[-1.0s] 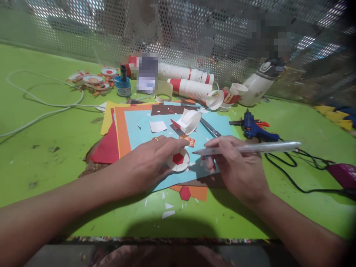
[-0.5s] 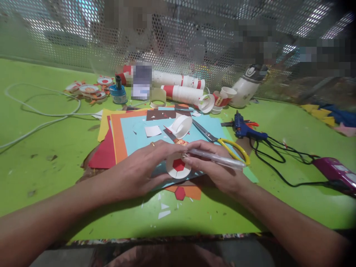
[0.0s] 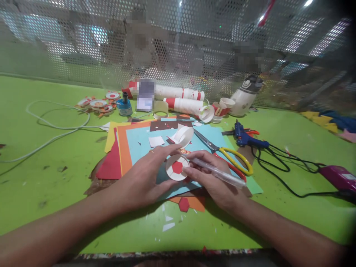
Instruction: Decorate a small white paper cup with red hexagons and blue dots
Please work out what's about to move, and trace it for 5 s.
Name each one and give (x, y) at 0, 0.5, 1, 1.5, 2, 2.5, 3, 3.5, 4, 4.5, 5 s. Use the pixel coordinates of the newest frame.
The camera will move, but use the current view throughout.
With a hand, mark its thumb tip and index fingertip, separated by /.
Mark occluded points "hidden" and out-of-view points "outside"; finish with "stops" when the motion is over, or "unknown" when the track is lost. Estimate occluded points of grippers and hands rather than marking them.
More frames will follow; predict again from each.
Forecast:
white paper cup base with red hexagon: (177, 168) (172, 173) stops
clear silver pen: (217, 171) (221, 160) (212, 167) (212, 177) stops
left hand: (178, 180)/(182, 151) (170, 181)/(181, 154) (168, 182)/(181, 155) (169, 182)/(180, 156) stops
right hand: (182, 172)/(187, 162) (199, 160)/(190, 161) (187, 170)/(185, 177) (184, 175)/(184, 178) (184, 176)/(184, 181) stops

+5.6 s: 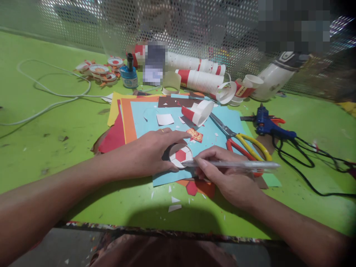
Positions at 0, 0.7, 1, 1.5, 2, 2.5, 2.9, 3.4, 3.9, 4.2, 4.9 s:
white paper cup base with red hexagon: (181, 156) (180, 155) (180, 156) (180, 156) (181, 156) (181, 156) (182, 156) (183, 157) (183, 157) (184, 158) (188, 161)
clear silver pen: (231, 165) (230, 165) (230, 165) (231, 163) (230, 164) (231, 164) (232, 165) (232, 164) (232, 165) (230, 163) (245, 153)
left hand: (180, 164)/(191, 139) (179, 165)/(190, 132) (179, 165)/(191, 132) (179, 164)/(192, 132) (181, 164)/(193, 133) (179, 163)/(193, 134) (181, 162)/(198, 135) (183, 160)/(200, 138) (184, 163)/(201, 140) (184, 163)/(201, 141) (183, 169)/(205, 140)
right hand: (196, 159)/(196, 166) (195, 159)/(196, 167) (195, 160)/(195, 167) (197, 157)/(197, 166) (196, 157)/(196, 166) (197, 162)/(196, 168) (196, 163)/(197, 170) (196, 161)/(197, 168) (197, 164)/(197, 172) (196, 162)/(196, 170) (212, 143)/(206, 137)

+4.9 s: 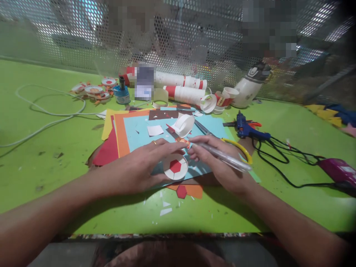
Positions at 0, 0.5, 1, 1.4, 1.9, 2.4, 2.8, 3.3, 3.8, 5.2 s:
white paper cup base with red hexagon: (175, 166) (181, 155) (178, 166) (176, 165) (173, 155) (169, 162) stops
clear silver pen: (220, 155) (223, 154) (225, 160) (219, 158) (217, 162) (216, 157) (211, 164) stops
left hand: (172, 174)/(188, 146) (175, 166)/(181, 143) (178, 180)/(187, 144) (177, 178)/(187, 148) (169, 166)/(179, 134) (166, 173)/(178, 150) (167, 171)/(176, 152) stops
right hand: (193, 148)/(190, 144) (189, 151)/(192, 147) (189, 156)/(193, 152) (187, 160)/(189, 155) (187, 155)/(189, 153) (191, 153)/(186, 161) (185, 162)/(186, 167) (184, 163)/(185, 167) stops

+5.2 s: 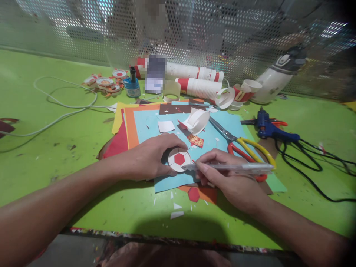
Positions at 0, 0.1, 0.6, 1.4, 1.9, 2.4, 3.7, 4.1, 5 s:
white paper cup base with red hexagon: (179, 159) (179, 159) (179, 159) (180, 159) (180, 160) (180, 160) (182, 162) (182, 162) (190, 168)
left hand: (176, 171)/(185, 151) (176, 171)/(185, 150) (176, 171)/(186, 151) (176, 170)/(187, 152) (177, 170)/(188, 153) (176, 170)/(189, 154) (176, 168)/(192, 160) (177, 169)/(193, 160) (186, 178)/(201, 151)
right hand: (196, 163)/(197, 169) (197, 163)/(197, 169) (197, 164)/(197, 170) (197, 164)/(198, 171) (197, 166)/(198, 173) (197, 164)/(198, 171) (196, 168)/(197, 176) (197, 168)/(200, 176) (199, 164)/(197, 151)

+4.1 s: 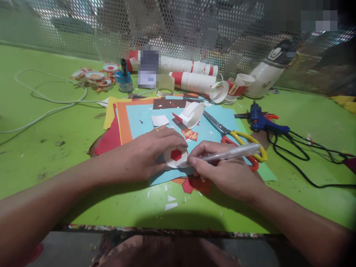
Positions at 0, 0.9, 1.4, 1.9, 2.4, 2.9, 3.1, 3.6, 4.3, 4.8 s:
white paper cup base with red hexagon: (176, 155) (183, 160) (182, 149) (178, 151) (178, 154) stops
clear silver pen: (220, 156) (225, 153) (225, 155) (225, 155) (226, 150) (227, 150) (230, 148) (224, 153) stops
left hand: (171, 162)/(187, 153) (179, 170)/(194, 143) (188, 164)/(193, 136) (180, 164)/(185, 145) (178, 165)/(185, 150) (176, 162)/(188, 142) (173, 162)/(184, 138) (176, 165)/(183, 146) (178, 163)/(185, 148) (178, 165)/(185, 150)
right hand: (190, 160)/(193, 167) (192, 155)/(190, 144) (191, 154)/(197, 146) (199, 145)/(197, 141) (202, 146)/(196, 157) (197, 152)/(199, 157) (199, 148)/(201, 154) (194, 155)/(195, 160) stops

